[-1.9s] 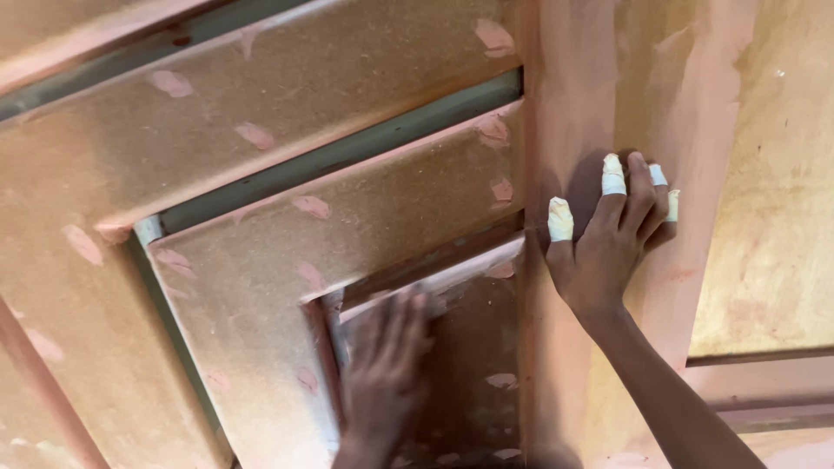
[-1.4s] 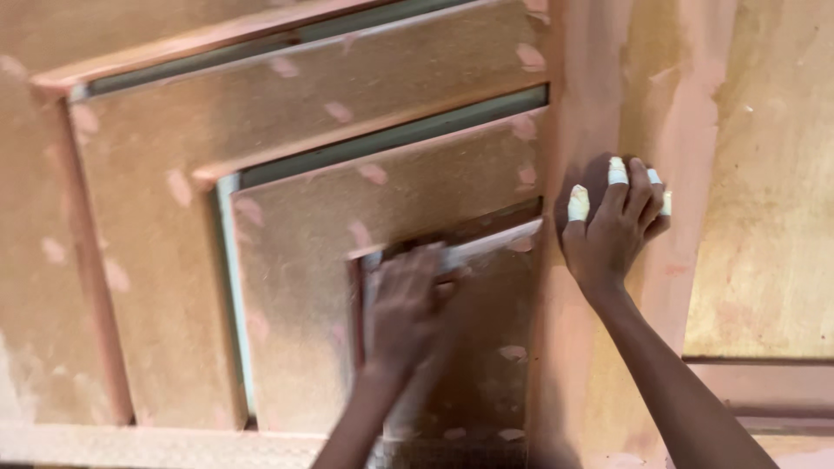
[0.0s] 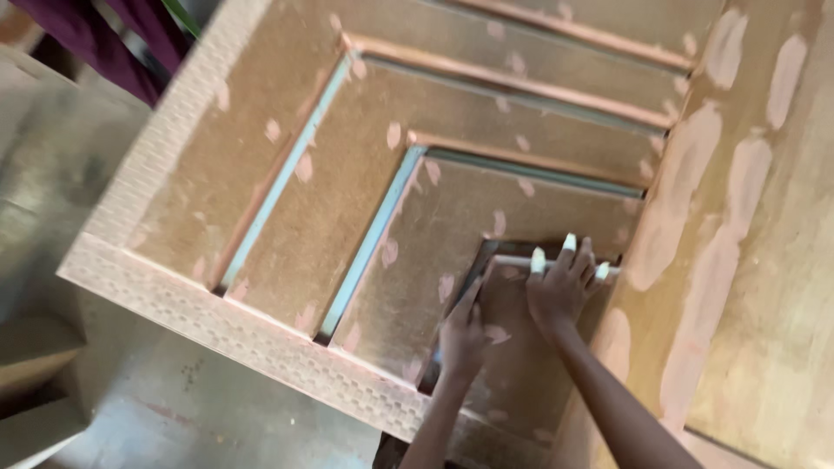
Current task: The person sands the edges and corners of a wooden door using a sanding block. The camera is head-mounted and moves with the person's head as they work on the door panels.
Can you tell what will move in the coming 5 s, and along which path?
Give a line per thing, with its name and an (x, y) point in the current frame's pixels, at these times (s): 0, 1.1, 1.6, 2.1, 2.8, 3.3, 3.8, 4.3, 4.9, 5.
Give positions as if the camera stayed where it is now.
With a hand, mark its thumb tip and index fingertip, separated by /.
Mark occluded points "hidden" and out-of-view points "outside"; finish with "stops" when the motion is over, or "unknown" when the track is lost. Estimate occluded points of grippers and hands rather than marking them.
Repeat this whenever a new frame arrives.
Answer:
small dark gray sanding block: hidden (459, 289) (447, 326) (460, 290) (461, 298) (466, 274) (453, 299) (452, 326) (448, 331) (447, 332)
left hand: (488, 310)/(476, 277) (477, 295)/(473, 260) (453, 354)/(454, 315) (474, 325)/(464, 283) (469, 329)/(465, 294) (475, 305)/(470, 265) (460, 333)/(458, 296) (460, 358)/(461, 322) (467, 318)/(470, 296) (468, 302)/(468, 280)
right hand: (539, 253)/(573, 237) (538, 254)/(567, 236) (539, 254)/(566, 236) (537, 256)/(565, 238) (536, 256)/(563, 238) (534, 254)/(562, 237) (532, 255)/(560, 235) (487, 274)/(492, 261) (507, 282)/(503, 260) (520, 281)/(513, 257)

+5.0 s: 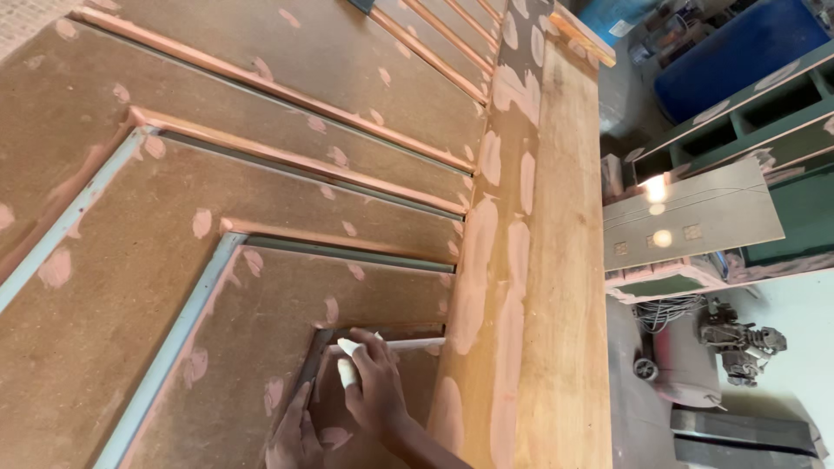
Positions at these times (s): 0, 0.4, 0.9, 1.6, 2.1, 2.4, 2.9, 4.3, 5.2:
small dark gray sanding block: (273, 462) (269, 468) (275, 428) (240, 445) outside outside outside (282, 374) (240, 452)
left hand: (298, 415)/(296, 388) outside outside outside outside outside outside outside outside
right hand: (354, 378)/(346, 352) (304, 446)/(289, 428) outside/(271, 468) outside outside outside outside (314, 436)/(279, 404) outside

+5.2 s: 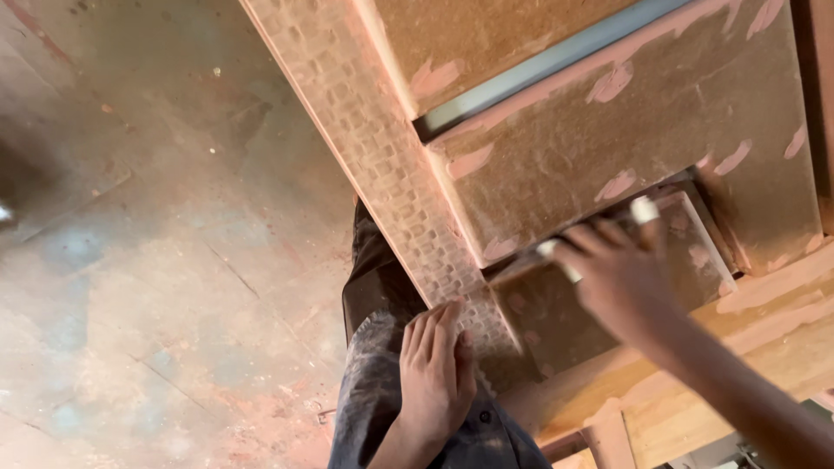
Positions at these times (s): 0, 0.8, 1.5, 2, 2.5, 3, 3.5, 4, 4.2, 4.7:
small dark gray sanding block: (589, 234) (589, 253) (669, 222) (572, 274) (642, 242) (594, 262) (597, 280) (734, 250) (563, 294) (559, 306)
left hand: (464, 331)/(457, 300) (548, 322)/(532, 259) (494, 330)/(481, 290) (504, 335)/(487, 288) (510, 337)/(497, 288) (530, 337)/(523, 292) (553, 343)/(547, 289) (550, 348)/(540, 299) (536, 353)/(534, 313) (558, 353)/(564, 310)
right hand: (570, 283)/(535, 250) (611, 302)/(582, 276) (608, 281)/(605, 241) (560, 328)/(542, 290) (586, 296)/(564, 268) (585, 305)/(569, 273) (609, 320)/(597, 297) (644, 307)/(649, 261) (553, 327)/(543, 293) (486, 375)/(498, 336)

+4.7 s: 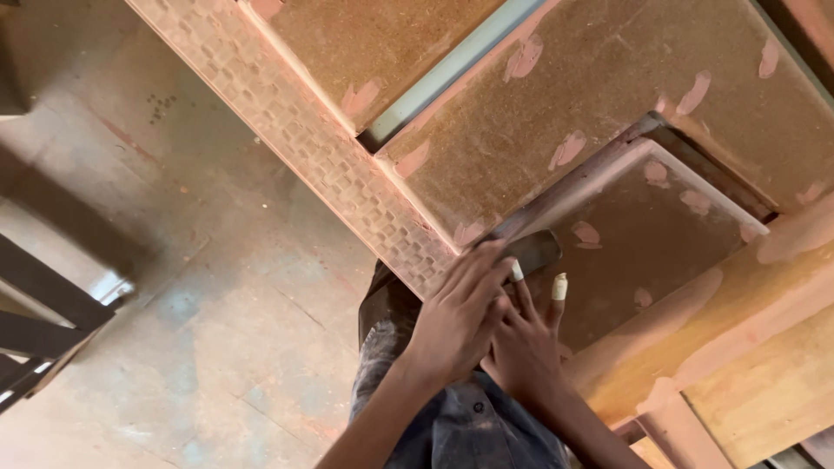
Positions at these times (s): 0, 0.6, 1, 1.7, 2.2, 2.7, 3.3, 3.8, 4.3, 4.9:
small dark gray sanding block: (521, 255) (540, 222) (598, 187) (631, 158) (665, 124) (646, 131) (666, 123) (643, 161) (635, 143) (555, 212)
left hand: (504, 296)/(504, 256) (548, 273)/(565, 205) (611, 209)/(635, 143) (637, 175)/(657, 133) (654, 150)/(662, 128) (652, 139)/(665, 120) (673, 144)/(691, 137) (652, 193)/(681, 155) (639, 208)/(634, 156) (583, 249)/(573, 197)
right hand: (489, 340)/(489, 300) (683, 236)/(728, 217) (680, 207)/(722, 191) (682, 207)/(724, 193) (683, 206)/(723, 191) (688, 205)/(724, 192) (679, 204)/(718, 194) (676, 203)/(720, 192) stops

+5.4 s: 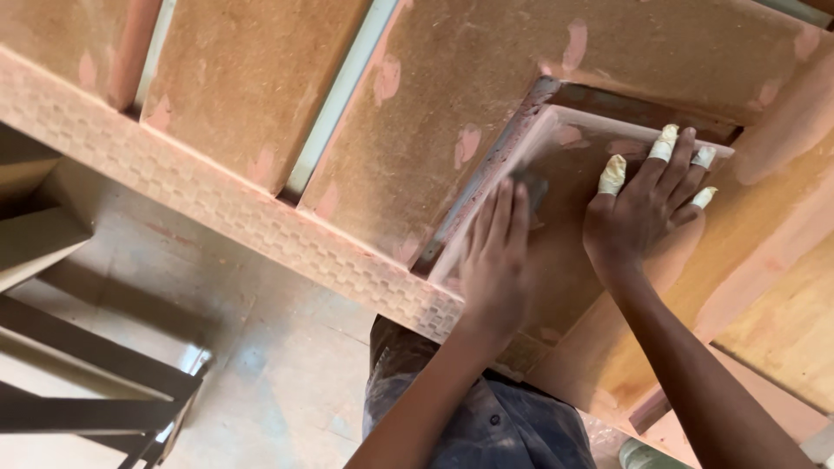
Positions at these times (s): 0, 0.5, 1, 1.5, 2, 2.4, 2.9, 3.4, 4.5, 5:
small dark gray sanding block: (517, 202) (478, 255) (456, 261) (448, 273) (450, 263) (427, 273) (513, 173) (490, 225) (677, 144) (568, 140)
left hand: (519, 244)/(517, 185) (398, 273)/(398, 252) (335, 195)/(301, 163) (325, 205)/(290, 172) (324, 211)/(287, 179) (327, 210)/(288, 178) (332, 216)/(296, 182) (400, 327)/(372, 279) (539, 200)/(511, 160) (545, 191)/(515, 154)
right hand: (618, 165)/(670, 131) (519, 291)/(483, 275) (490, 290)/(451, 281) (479, 306)/(449, 298) (483, 272)/(467, 259) (448, 297)/(428, 282) (493, 249)/(483, 231) (484, 281)/(463, 250) (626, 181)/(616, 127) (595, 179)/(582, 149)

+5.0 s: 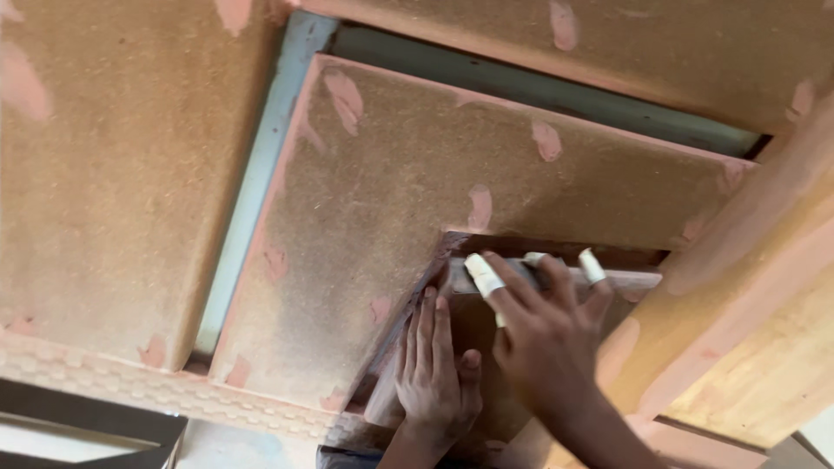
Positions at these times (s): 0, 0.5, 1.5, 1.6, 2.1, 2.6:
small dark gray sanding block: (502, 275) (573, 271) (629, 275) (631, 278) (596, 287) (652, 285)
left hand: (476, 353)/(442, 303) (474, 346)/(441, 299) (478, 340)/(444, 294) (481, 340)/(447, 293) (490, 337)/(456, 291) (485, 345)/(451, 298)
right hand: (533, 320)/(516, 288) (542, 311)/(527, 275) (588, 312)/(581, 276) (609, 318)/(598, 273) (613, 337)/(606, 279) (657, 326)/(636, 279)

